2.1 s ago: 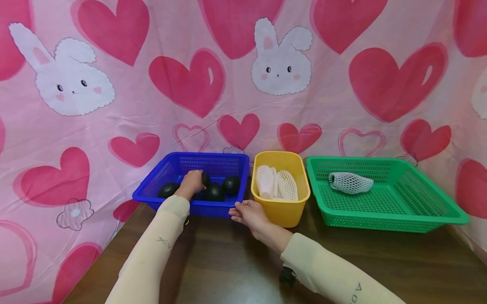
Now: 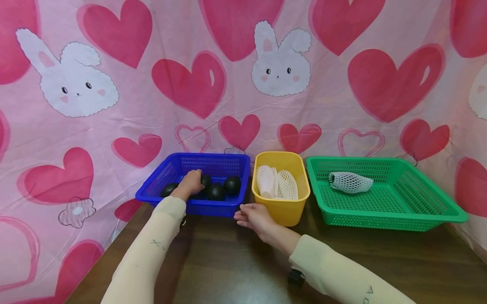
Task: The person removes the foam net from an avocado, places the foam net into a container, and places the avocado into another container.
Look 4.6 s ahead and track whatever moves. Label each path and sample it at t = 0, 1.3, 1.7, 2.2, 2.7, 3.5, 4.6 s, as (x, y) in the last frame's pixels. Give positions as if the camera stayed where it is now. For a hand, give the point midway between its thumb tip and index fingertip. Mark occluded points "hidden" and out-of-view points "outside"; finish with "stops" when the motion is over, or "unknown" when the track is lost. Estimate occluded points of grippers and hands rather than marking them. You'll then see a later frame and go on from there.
left hand: (201, 180) (240, 185) (271, 204) (308, 231) (328, 228) (331, 213) (331, 214)
right hand: (239, 209) (288, 204) (309, 197) (326, 187) (338, 174) (354, 156) unknown

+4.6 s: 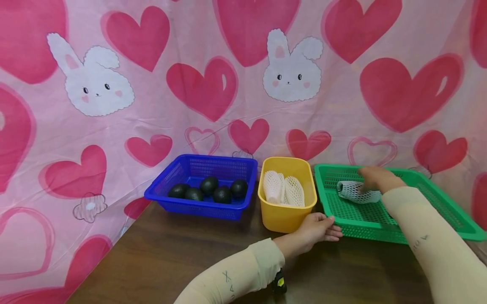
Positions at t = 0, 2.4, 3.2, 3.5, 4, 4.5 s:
dark green avocado: (355, 191) (351, 195) (353, 183) (354, 178) (355, 180) (352, 193)
white foam net: (358, 192) (350, 195) (352, 183) (352, 178) (353, 180) (351, 193)
left hand: (337, 222) (337, 223) (337, 223) (337, 223) (334, 226) (318, 229)

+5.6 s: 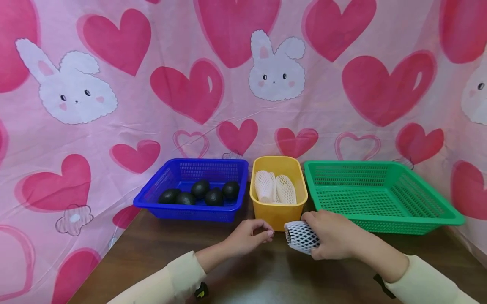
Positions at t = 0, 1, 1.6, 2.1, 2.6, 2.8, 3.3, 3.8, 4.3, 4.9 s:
dark green avocado: (307, 237) (286, 248) (286, 247) (286, 247) (284, 246) (284, 247) (284, 248) (283, 248) (281, 247) (274, 245)
white foam net: (306, 237) (285, 248) stops
left hand: (274, 237) (264, 250) (267, 249) (269, 244) (275, 249) (277, 250) (277, 248) (280, 248) (277, 250) (270, 245)
right hand: (307, 241) (287, 254) (284, 251) (283, 252) (283, 252) (284, 251) (294, 254) stops

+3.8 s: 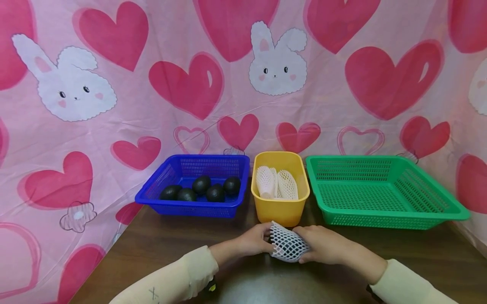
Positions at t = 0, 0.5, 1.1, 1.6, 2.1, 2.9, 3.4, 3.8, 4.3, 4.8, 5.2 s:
dark green avocado: (285, 244) (283, 244) (275, 242) (271, 240) (265, 238) (258, 236) stops
white foam net: (290, 243) (290, 243) (288, 242) (290, 243) (299, 240) (302, 217) (295, 174) (287, 163) (282, 164) (283, 169) (282, 171)
left hand: (281, 245) (278, 246) (271, 241) (269, 242) (262, 238) (256, 236) stops
right hand: (295, 252) (298, 251) (298, 250) (301, 250) (312, 246) (316, 224) (306, 182) (296, 170) (291, 174) (289, 175) (284, 182)

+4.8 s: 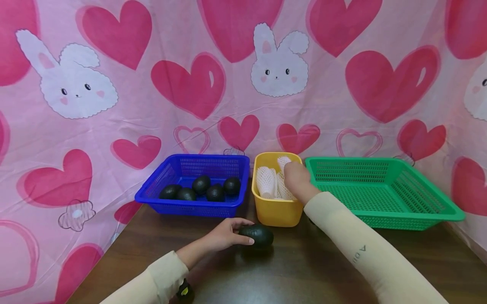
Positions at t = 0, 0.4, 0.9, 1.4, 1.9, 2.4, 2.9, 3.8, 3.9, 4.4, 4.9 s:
dark green avocado: (256, 236) (255, 235) (255, 235) (252, 231) (238, 213) (223, 189) (224, 187) (225, 189) (224, 190) (225, 193) (225, 195)
white foam net: (285, 169) (284, 171) (284, 179) stops
left hand: (254, 236) (253, 235) (254, 235) (250, 231) (235, 212) (219, 190) (222, 185) (225, 189) (226, 190) (227, 194) (226, 196)
right hand: (289, 176) (284, 182) (279, 184) (281, 181) (275, 178) (255, 194) (235, 216) (236, 206) stops

